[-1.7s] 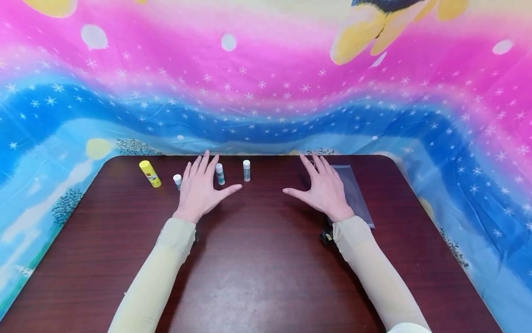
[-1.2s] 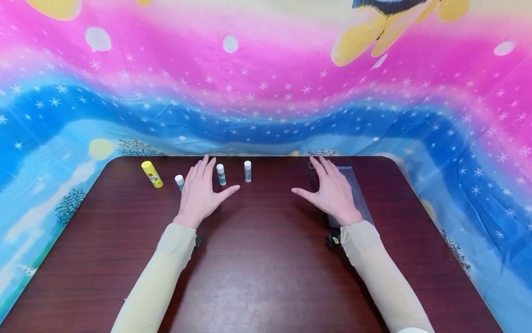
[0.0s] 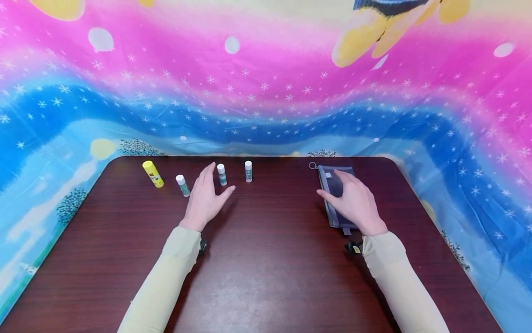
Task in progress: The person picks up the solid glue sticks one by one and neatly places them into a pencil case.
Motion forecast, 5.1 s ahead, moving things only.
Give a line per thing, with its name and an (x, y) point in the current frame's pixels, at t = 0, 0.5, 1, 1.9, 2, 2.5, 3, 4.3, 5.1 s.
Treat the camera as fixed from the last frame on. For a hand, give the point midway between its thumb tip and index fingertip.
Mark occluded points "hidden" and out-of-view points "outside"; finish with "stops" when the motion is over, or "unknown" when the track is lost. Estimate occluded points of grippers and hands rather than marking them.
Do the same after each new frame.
white and green glue stick: (222, 175) (222, 175) (222, 175) (222, 175) (222, 174) (221, 176) (220, 177) (223, 184) (232, 191)
gray mesh pencil case: (336, 191) (336, 191) (336, 191) (336, 191) (340, 193) (341, 193) (339, 191) (312, 194) (302, 198)
left hand: (225, 175) (224, 174) (225, 171) (224, 173) (224, 173) (223, 174) (222, 175) (223, 182) (235, 188)
right hand: (330, 181) (332, 187) (334, 192) (336, 211) (336, 211) (338, 215) (334, 207) (316, 208) (305, 212)

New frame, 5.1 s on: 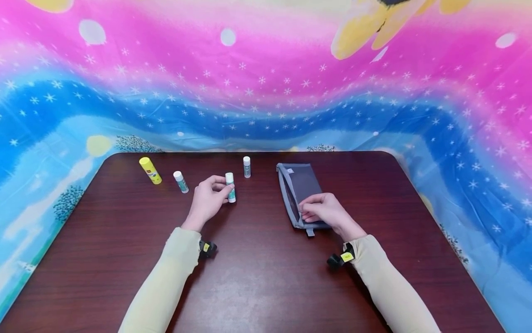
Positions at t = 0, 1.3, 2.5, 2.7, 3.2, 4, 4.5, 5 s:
white and green glue stick: (230, 188) (251, 192) (263, 184) (264, 183) (267, 181) (270, 180) (297, 184) (297, 184)
gray mesh pencil case: (301, 194) (290, 194) stops
left hand: (233, 184) (255, 189) (266, 181) (268, 180) (271, 178) (272, 177) (273, 177) (268, 175)
right hand: (304, 208) (291, 208) (296, 202) stops

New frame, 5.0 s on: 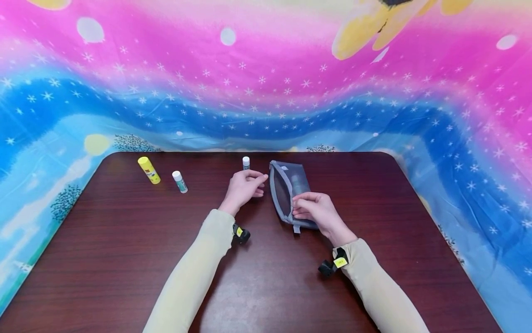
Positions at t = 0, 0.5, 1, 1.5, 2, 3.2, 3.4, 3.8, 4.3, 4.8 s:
left hand: (268, 176) (261, 175) (252, 174) (248, 171) (244, 168) (245, 168) (246, 168) (246, 167) stops

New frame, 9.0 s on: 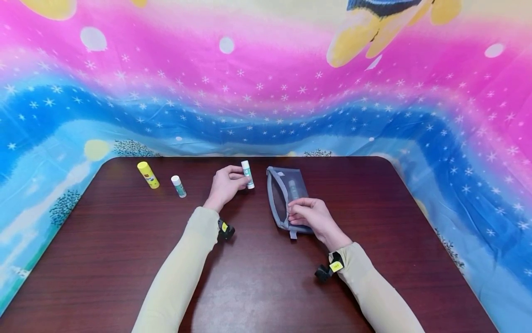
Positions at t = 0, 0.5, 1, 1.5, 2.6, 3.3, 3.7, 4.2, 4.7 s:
white and green glue stick: (248, 175) (249, 175) (250, 176) (254, 177) (260, 183) (264, 188) (267, 191) (288, 196) (288, 196)
left hand: (250, 174) (251, 174) (253, 175) (256, 177) (264, 184) (268, 188) stops

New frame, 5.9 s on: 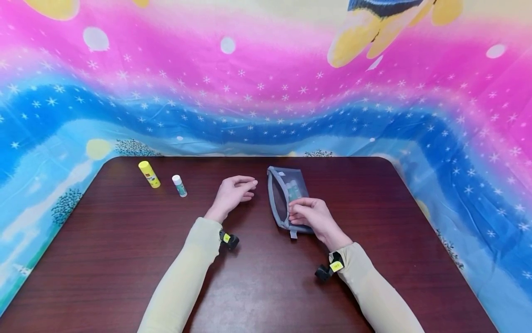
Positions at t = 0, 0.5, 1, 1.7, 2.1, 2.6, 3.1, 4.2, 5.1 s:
left hand: (258, 181) (254, 180) (248, 176) (235, 170) (222, 165) (207, 162) (194, 162) (164, 170) (165, 179)

